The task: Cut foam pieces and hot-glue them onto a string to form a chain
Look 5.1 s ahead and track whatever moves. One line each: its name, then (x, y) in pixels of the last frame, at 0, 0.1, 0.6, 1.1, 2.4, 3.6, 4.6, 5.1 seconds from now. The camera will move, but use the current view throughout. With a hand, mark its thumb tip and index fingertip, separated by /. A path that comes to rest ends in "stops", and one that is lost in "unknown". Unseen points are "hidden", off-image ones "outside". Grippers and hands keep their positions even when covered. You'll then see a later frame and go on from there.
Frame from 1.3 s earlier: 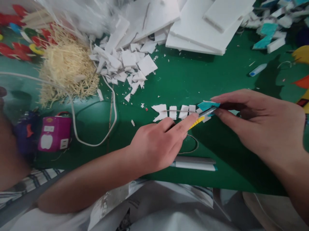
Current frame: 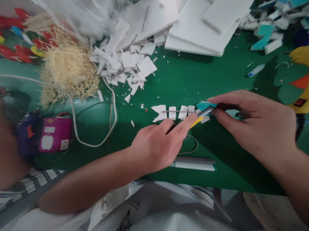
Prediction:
yellow utility knife: (197, 120) (197, 120) (201, 122) (176, 122) (191, 121) (190, 120) (195, 122) (201, 121)
white foam chain on string with teal end piece: (185, 111) (185, 111) (185, 112) (185, 110) (185, 109) (189, 105) stops
left hand: (181, 133)/(190, 118) (180, 133)/(190, 118) (181, 138)/(195, 121) (168, 128)/(180, 116) (179, 130)/(190, 113) (180, 129)/(188, 112) (180, 129)/(190, 115) (185, 131)/(195, 113)
right hand: (215, 107)/(205, 103) (214, 108)/(204, 104) (228, 108)/(210, 103) (215, 118)/(213, 116) (213, 105)/(207, 100) (227, 98)/(219, 91) (227, 99)/(217, 98) (227, 101)/(215, 101)

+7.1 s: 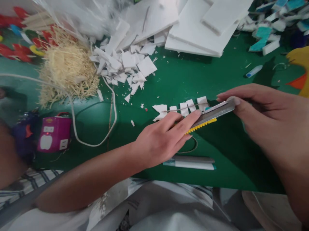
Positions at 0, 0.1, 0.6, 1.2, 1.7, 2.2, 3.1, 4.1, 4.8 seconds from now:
yellow utility knife: (203, 120) (203, 120) (205, 119) (182, 108) (195, 121) (194, 121) (195, 118) (197, 116) (193, 118)
left hand: (187, 134)/(196, 115) (187, 134)/(197, 116) (187, 134)/(196, 114) (174, 121)/(180, 101) (179, 131)/(191, 114) (179, 129)/(190, 113) (180, 127)/(191, 111) (178, 129)/(196, 113) (182, 128)/(194, 110)
right hand: (227, 98)/(216, 100) (225, 99)/(215, 100) (223, 99)/(217, 97) (212, 118)/(210, 106) (225, 103)/(212, 100) (228, 101)/(213, 103) (218, 106)/(213, 102) (220, 102)/(211, 101) (218, 104)/(211, 104)

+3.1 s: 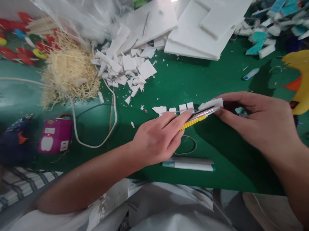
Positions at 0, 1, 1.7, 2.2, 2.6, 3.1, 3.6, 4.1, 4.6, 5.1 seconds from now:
right hand: (216, 108)/(211, 104) (218, 104)/(209, 103) (217, 106)/(209, 106) (220, 104)/(213, 103) (220, 102)/(215, 102) (219, 104)/(213, 105) (219, 103)/(212, 105) (222, 104)/(214, 107) (220, 100)/(213, 103) (221, 100)/(212, 106)

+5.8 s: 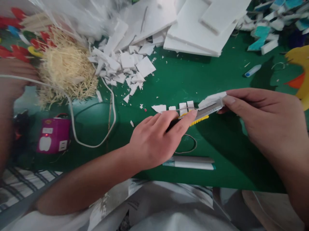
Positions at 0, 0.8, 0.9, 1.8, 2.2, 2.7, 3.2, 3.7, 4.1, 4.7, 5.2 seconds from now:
yellow utility knife: (198, 116) (200, 112) (200, 112) (201, 113) (188, 119) (189, 120) (185, 122) (191, 114) (191, 113) (200, 116) (192, 115)
right hand: (223, 99)/(215, 99) (220, 100)/(213, 100) (219, 100)/(212, 100) (216, 101)/(209, 102) (217, 103)/(209, 103) (217, 103)/(211, 103) (215, 100)/(210, 103) (215, 100)/(212, 103) (217, 103)/(212, 103) stops

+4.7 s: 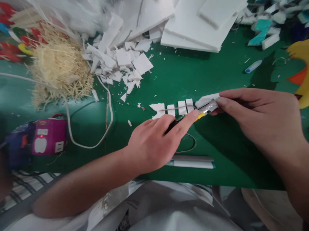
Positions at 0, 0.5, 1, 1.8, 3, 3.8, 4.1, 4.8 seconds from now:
yellow utility knife: (199, 115) (191, 113) (191, 114) (193, 118) (194, 117) (195, 113) (194, 112) (200, 115)
left hand: (174, 128)/(192, 114) (175, 125)/(192, 114) (178, 127)/(196, 115) (178, 132)/(189, 113) (182, 131)/(191, 114) (175, 126)/(196, 115) (175, 128)/(193, 115) (177, 131)/(194, 116)
right hand: (216, 99)/(211, 100) (215, 101)/(211, 100) (217, 99)/(212, 101) (217, 98)/(212, 99) (216, 98)/(210, 101) (215, 99)/(211, 105) (212, 105)/(210, 100) (214, 105)/(212, 100)

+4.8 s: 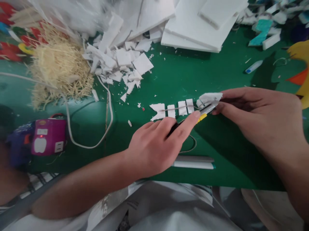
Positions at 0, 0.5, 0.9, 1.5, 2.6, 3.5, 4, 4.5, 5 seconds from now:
yellow utility knife: (200, 116) (195, 116) (190, 119) (184, 120) (184, 118) (192, 122) (193, 123) (193, 123) (189, 119)
left hand: (177, 131)/(195, 117) (176, 131)/(191, 114) (180, 132)/(190, 112) (178, 129)/(190, 109) (177, 128)/(188, 107) (180, 132)/(192, 116) (179, 132)/(194, 117) (179, 132)/(190, 118) (177, 130)/(188, 115)
right hand: (214, 105)/(212, 100) (213, 104)/(210, 100) (213, 106)/(210, 101) (211, 105)/(208, 102) (212, 104)/(210, 99) (214, 103)/(211, 98) (220, 103)/(216, 103) (216, 104)/(217, 96) (215, 106)/(218, 87)

